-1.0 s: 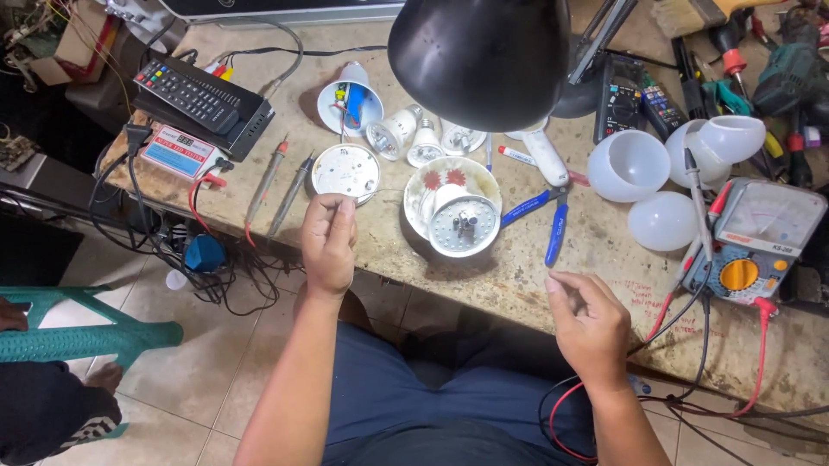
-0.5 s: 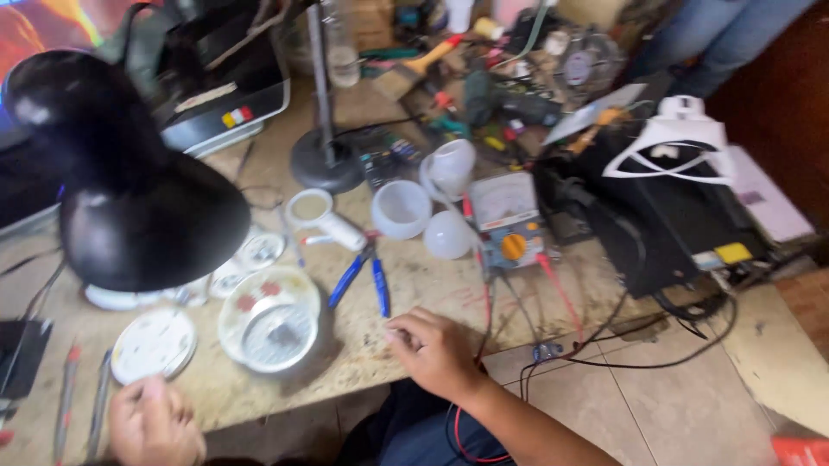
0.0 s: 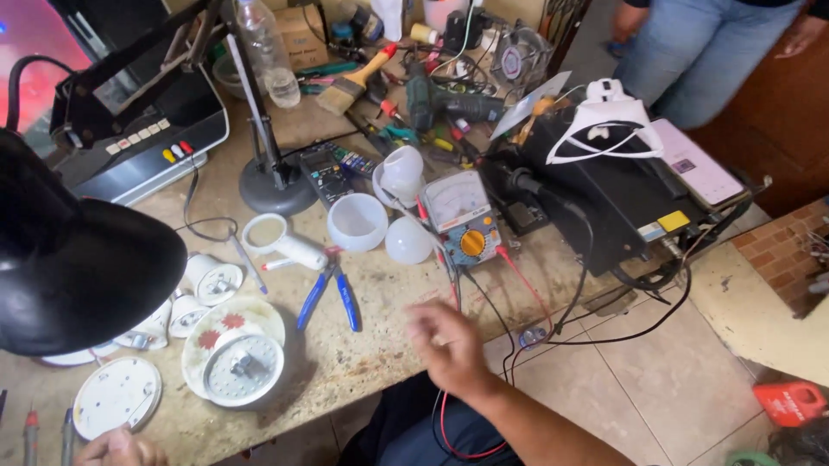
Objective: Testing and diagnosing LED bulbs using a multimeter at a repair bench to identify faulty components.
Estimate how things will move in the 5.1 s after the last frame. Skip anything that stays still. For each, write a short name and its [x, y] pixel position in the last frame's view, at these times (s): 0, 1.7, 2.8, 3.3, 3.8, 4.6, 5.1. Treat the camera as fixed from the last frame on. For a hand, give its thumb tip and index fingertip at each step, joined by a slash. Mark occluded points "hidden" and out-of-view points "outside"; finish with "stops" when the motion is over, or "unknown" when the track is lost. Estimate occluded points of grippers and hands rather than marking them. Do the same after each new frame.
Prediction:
floral bowl holding an open LED bulb: [233, 349] [233, 349] [233, 349] [233, 349] [235, 348] [218, 364] [249, 331]
black soldering iron: [541, 190] [603, 218] hidden hidden hidden hidden hidden
left hand: [120, 427]/[147, 437] [131, 432]/[137, 436] [126, 464]/[136, 459] outside outside [268, 401]/[152, 389] [294, 365]/[208, 344]
right hand: [412, 328]/[405, 314] [620, 221]/[617, 212] unknown

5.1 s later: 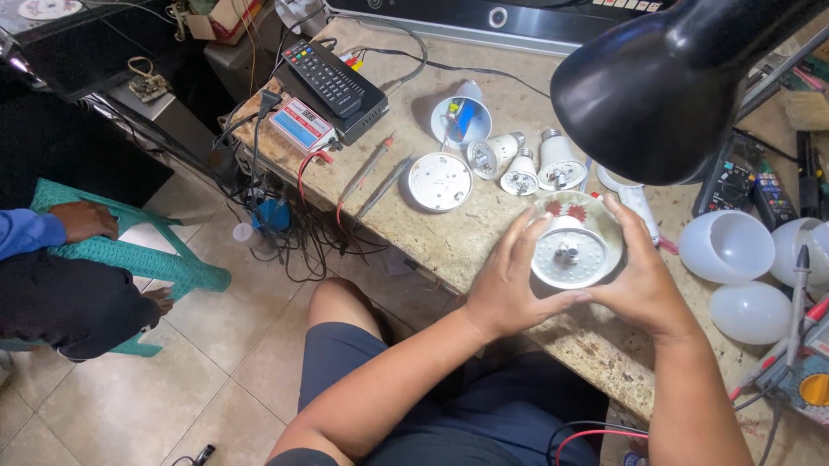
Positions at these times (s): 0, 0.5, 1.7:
floral bowl holding an open LED bulb: [571, 239] [599, 230] [603, 230]
left hand: [580, 300]/[546, 220] [597, 303]/[571, 216] [591, 295]/[566, 218]
right hand: [568, 295]/[607, 198] [612, 281]/[645, 196] [650, 266]/[673, 195]

